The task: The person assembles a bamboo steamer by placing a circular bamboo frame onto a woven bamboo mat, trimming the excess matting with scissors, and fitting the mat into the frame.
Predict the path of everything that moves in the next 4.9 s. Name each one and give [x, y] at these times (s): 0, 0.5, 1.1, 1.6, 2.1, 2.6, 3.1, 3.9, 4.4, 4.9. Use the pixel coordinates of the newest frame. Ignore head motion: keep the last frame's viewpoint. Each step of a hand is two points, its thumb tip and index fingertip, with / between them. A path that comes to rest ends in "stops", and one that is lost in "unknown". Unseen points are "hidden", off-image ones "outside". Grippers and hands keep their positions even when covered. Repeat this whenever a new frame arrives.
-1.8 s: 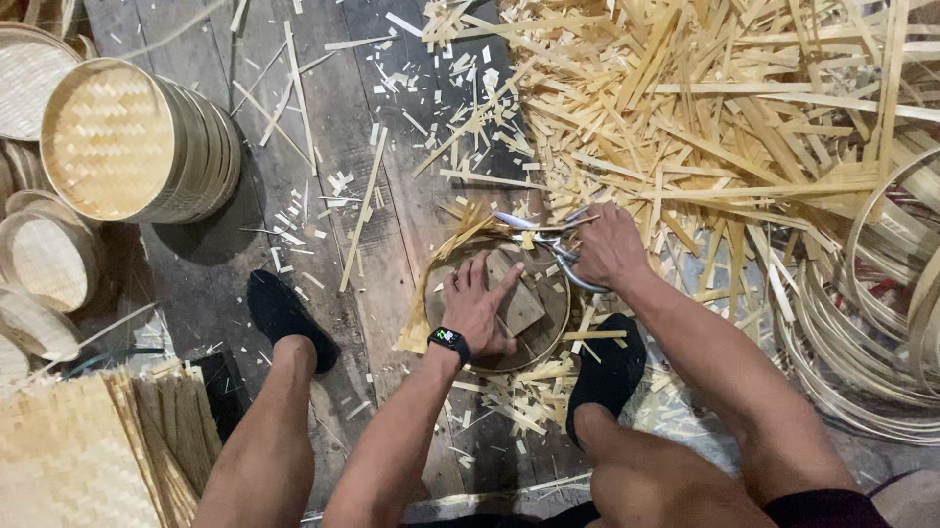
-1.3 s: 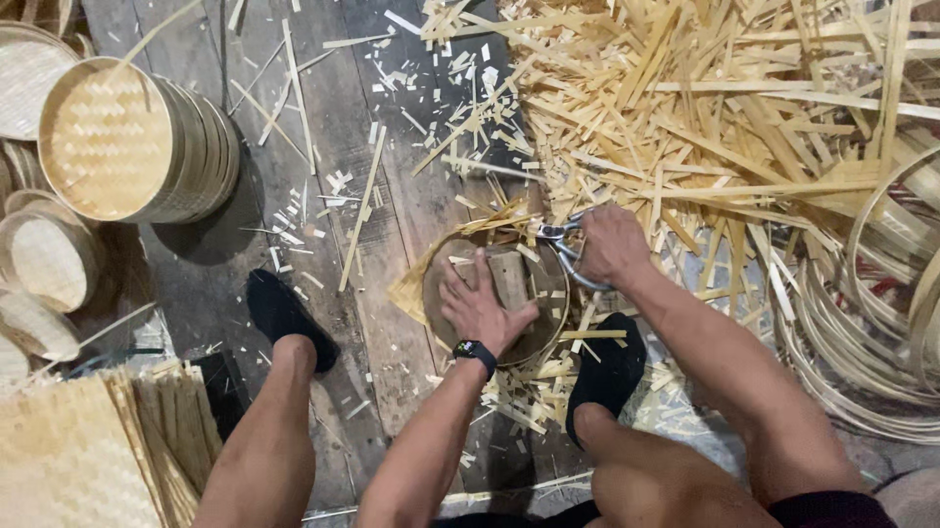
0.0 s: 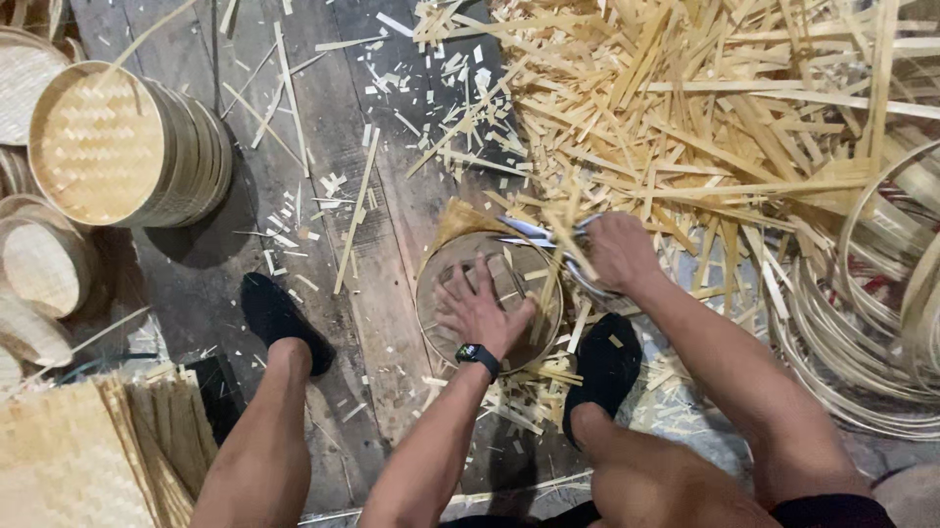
large metal scissors: [558, 242] [554, 246] [553, 244] [548, 247] [670, 215] [669, 225] stops
round wooden mold with block handle: [489, 301] [492, 303] [495, 307] [495, 311] [507, 309] [514, 326] [516, 325] [504, 320] [506, 315] [501, 277]
round woven bamboo tray: [489, 301] [492, 302] [495, 306] [495, 310] [510, 306] [521, 322] [520, 324] [501, 321] [501, 320] [497, 281]
left hand: [533, 303]/[478, 254] [537, 326]/[507, 260] [525, 345]/[525, 277] [508, 358]/[530, 297] [543, 336]/[517, 259] [527, 273]/[500, 235] [522, 270]/[510, 247] [442, 299]/[432, 297] [444, 335]/[444, 340] [491, 350]/[486, 349]
right hand: [587, 241]/[602, 245] [570, 251]/[573, 235] [582, 237]/[595, 240] [570, 253]/[585, 231] [668, 257]/[719, 229] [569, 291]/[575, 292] [567, 286]/[573, 287] [567, 314]/[573, 310] [569, 307]/[576, 305] [570, 303]/[579, 304]

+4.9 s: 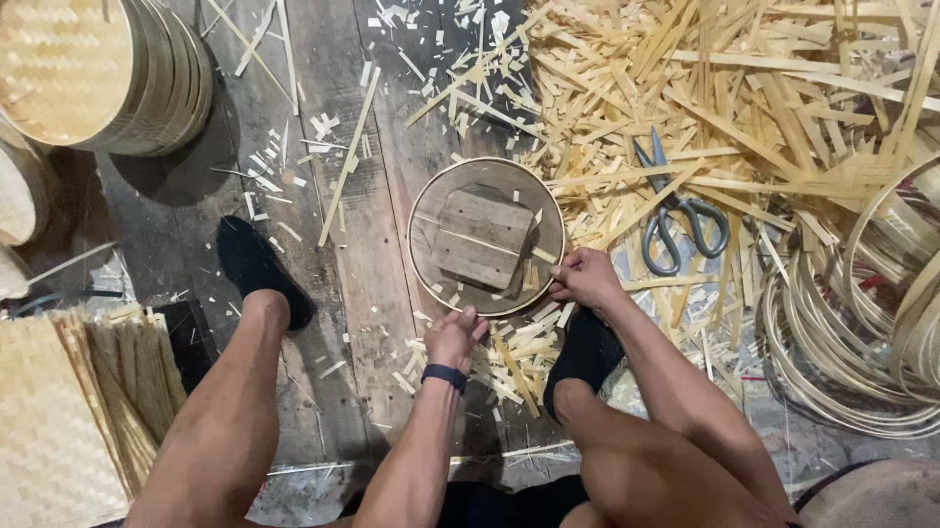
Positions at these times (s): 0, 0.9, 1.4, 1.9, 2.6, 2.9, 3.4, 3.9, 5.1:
round wooden mold with block handle: [485, 238] [485, 209] [572, 245] [560, 277] [536, 222] [543, 258] [464, 234] [464, 234] hidden
round woven bamboo tray: [485, 238] [454, 205] [400, 226] [415, 245] outside stops
square woven bamboo mat: [47, 425] [47, 425] [47, 425] [47, 425] [47, 425] [47, 425] [17, 437] [55, 418] [479, 248]
left hand: [469, 312]/[463, 311] [420, 256]/[408, 213] [313, 233]/[343, 252] [380, 290]/[382, 286] [336, 226]/[328, 194] [116, 337]/[81, 321] [192, 295]/[141, 275] [149, 357]/[69, 355] [448, 351]/[476, 318]
right hand: [553, 268]/[561, 271] [469, 242]/[518, 181] [646, 250]/[586, 224] [635, 279]/[574, 270] [608, 222]/[561, 214] [637, 226]/[601, 232] [548, 273]/[537, 291] [566, 264]/[554, 271] [615, 229]/[580, 236]

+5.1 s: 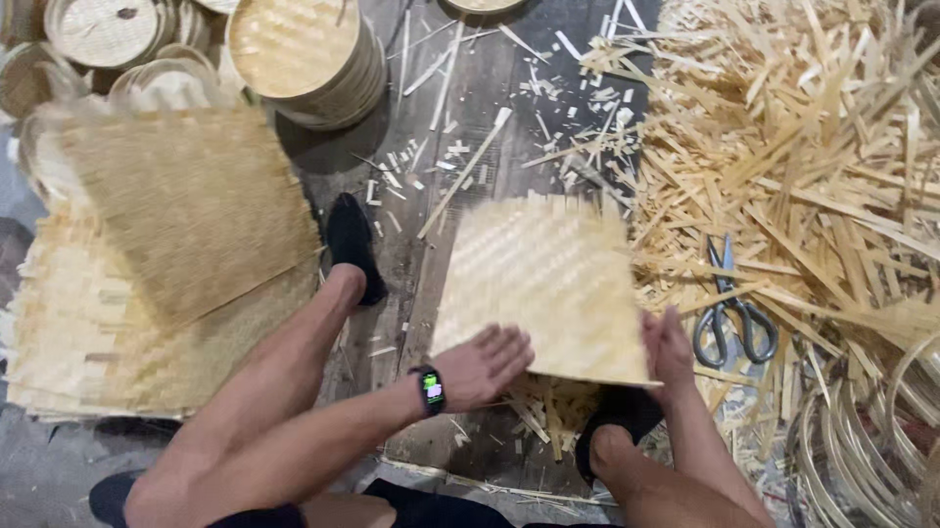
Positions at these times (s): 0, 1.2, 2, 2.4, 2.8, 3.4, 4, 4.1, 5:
square woven bamboo mat: [543, 293] [541, 277] [544, 277] [554, 271] [564, 263] stops
thin bamboo hoop: hidden hidden outside outside [884, 343] [685, 347] [725, 450] [713, 442] [623, 292]
left hand: [496, 367]/[531, 346] [475, 278]/[459, 262] [523, 333]/[564, 306] [549, 349]/[571, 289] [684, 213]/[686, 195] [579, 240]/[570, 274] [619, 291]/[621, 359] [611, 281]/[598, 357] [491, 212]/[516, 228]
right hand: [659, 315]/[625, 313] [611, 303]/[616, 306] outside outside outside [851, 283]/[842, 327] [634, 350]/[685, 328] [632, 349]/[669, 336] [789, 223]/[735, 235]

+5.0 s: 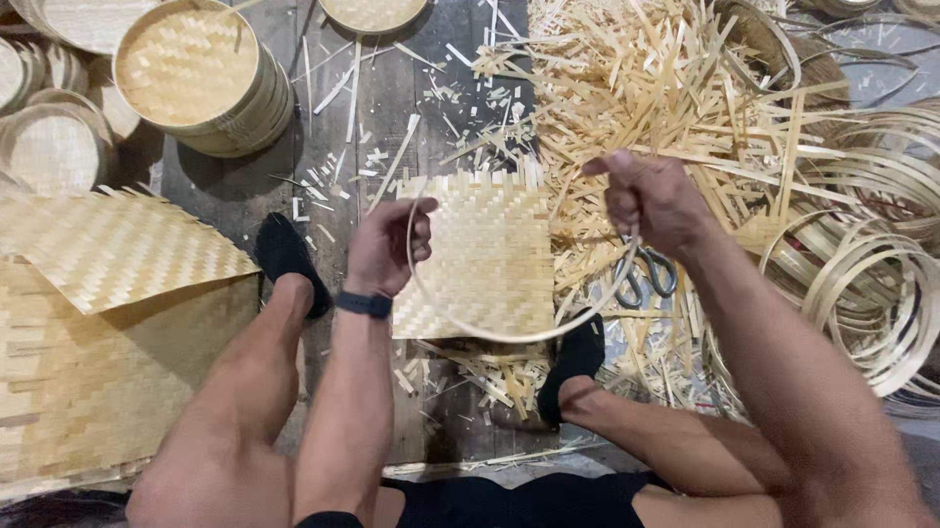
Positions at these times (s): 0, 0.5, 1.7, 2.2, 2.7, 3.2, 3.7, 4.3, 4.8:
thin bamboo hoop: [523, 238] [500, 235] [486, 191] [471, 197] [477, 257] [476, 260] [475, 264] [473, 265] [472, 274]
left hand: [404, 193]/[428, 204] [393, 177]/[391, 209] [384, 212]/[394, 232] [363, 201]/[384, 210] [412, 262]/[405, 258] [410, 264]/[402, 260] [409, 265]/[402, 262] [408, 271]/[401, 268] [411, 262]/[398, 250]
right hand: [617, 155]/[590, 179] [606, 178]/[572, 172] [602, 200]/[577, 227] [578, 221]/[551, 236] [538, 250]/[545, 243] [537, 254]/[544, 250] [537, 254]/[542, 251] [537, 256]/[541, 254] [476, 307]/[486, 257]

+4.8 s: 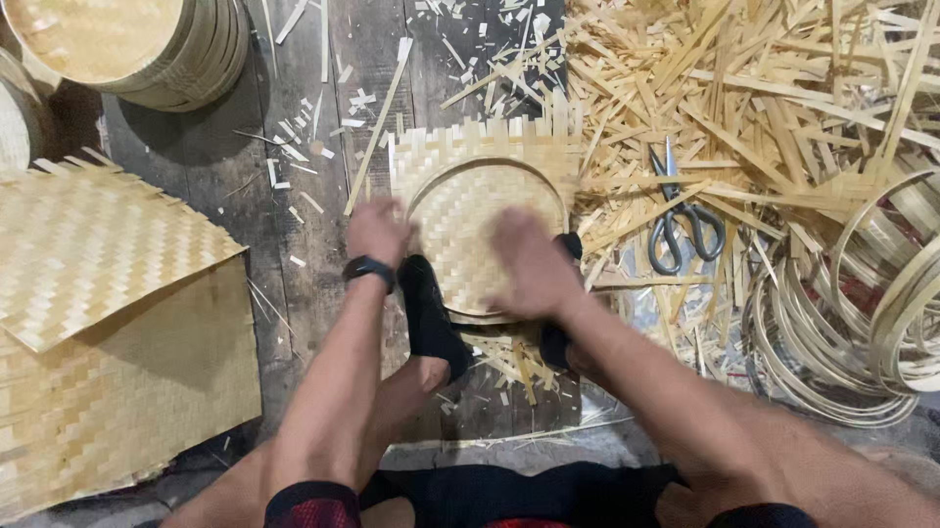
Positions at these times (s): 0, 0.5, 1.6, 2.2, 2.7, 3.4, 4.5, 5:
square woven bamboo mat: [486, 224] [485, 230] [488, 234] [483, 242] [482, 248] [487, 245] [476, 242] [504, 229]
thin bamboo hoop: [485, 238] [488, 240] [489, 240] [484, 244] [485, 248] [488, 246] [478, 242] [511, 230]
left hand: [411, 227]/[395, 211] [475, 163]/[472, 160] [485, 152]/[477, 160] [477, 157]/[467, 177] [448, 155]/[431, 137] [408, 186]/[419, 210] [383, 220]/[398, 226] [382, 209]/[405, 195]
right hand: [487, 293]/[500, 229] [457, 321]/[459, 261] [495, 192]/[494, 182] [527, 169]/[525, 192] [455, 148]/[451, 146] [428, 173]/[462, 183] [551, 259]/[558, 245] [628, 194]/[584, 203]

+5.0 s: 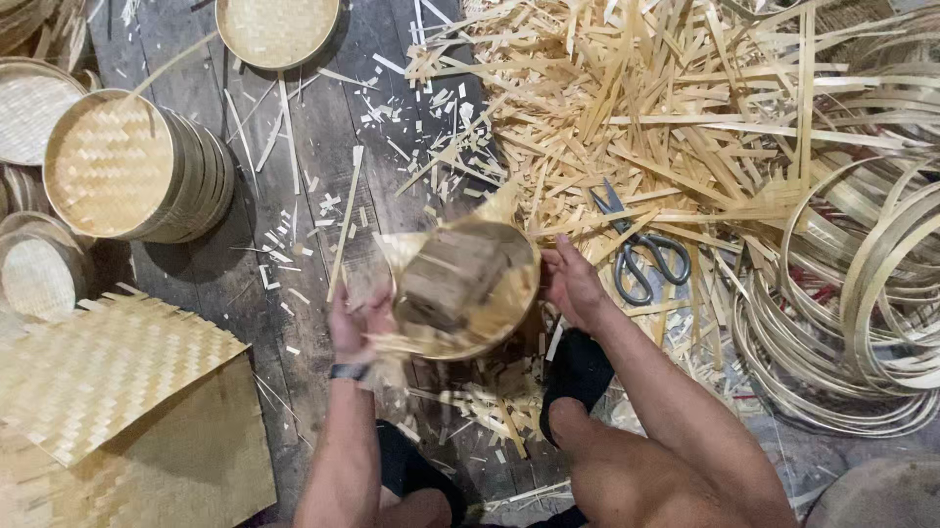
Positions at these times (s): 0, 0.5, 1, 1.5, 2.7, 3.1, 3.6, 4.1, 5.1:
large metal scissors: [633, 239] [622, 245] [631, 292] [706, 295] [547, 262] [531, 256] [531, 259] [526, 260] [533, 266]
round wooden mold with block handle: [458, 282] [452, 289] [452, 297] [453, 292] [467, 300] [469, 301] [471, 304] [462, 312] [459, 315]
square woven bamboo mat: [460, 290] [452, 291] [453, 299] [456, 295] [467, 302] [469, 305] [469, 308] [459, 316] [456, 316]
thin bamboo hoop: [463, 290] [452, 293] [454, 300] [456, 296] [467, 303] [469, 305] [469, 306] [461, 314] [459, 316]
left hand: [344, 297]/[366, 278] [498, 312]/[426, 249] [489, 330]/[456, 257] [490, 334]/[469, 263] [493, 329]/[450, 261] [490, 336]/[457, 260] [477, 350]/[473, 266] [447, 326]/[484, 274] [478, 358]/[462, 271]
right hand: [561, 237]/[531, 251] [624, 288]/[647, 262] [630, 334]/[640, 321] [676, 309]/[676, 334] [560, 276]/[575, 265] [549, 269]/[562, 256] [549, 267]/[572, 272] [554, 272]/[566, 274] [561, 277]/[568, 270]

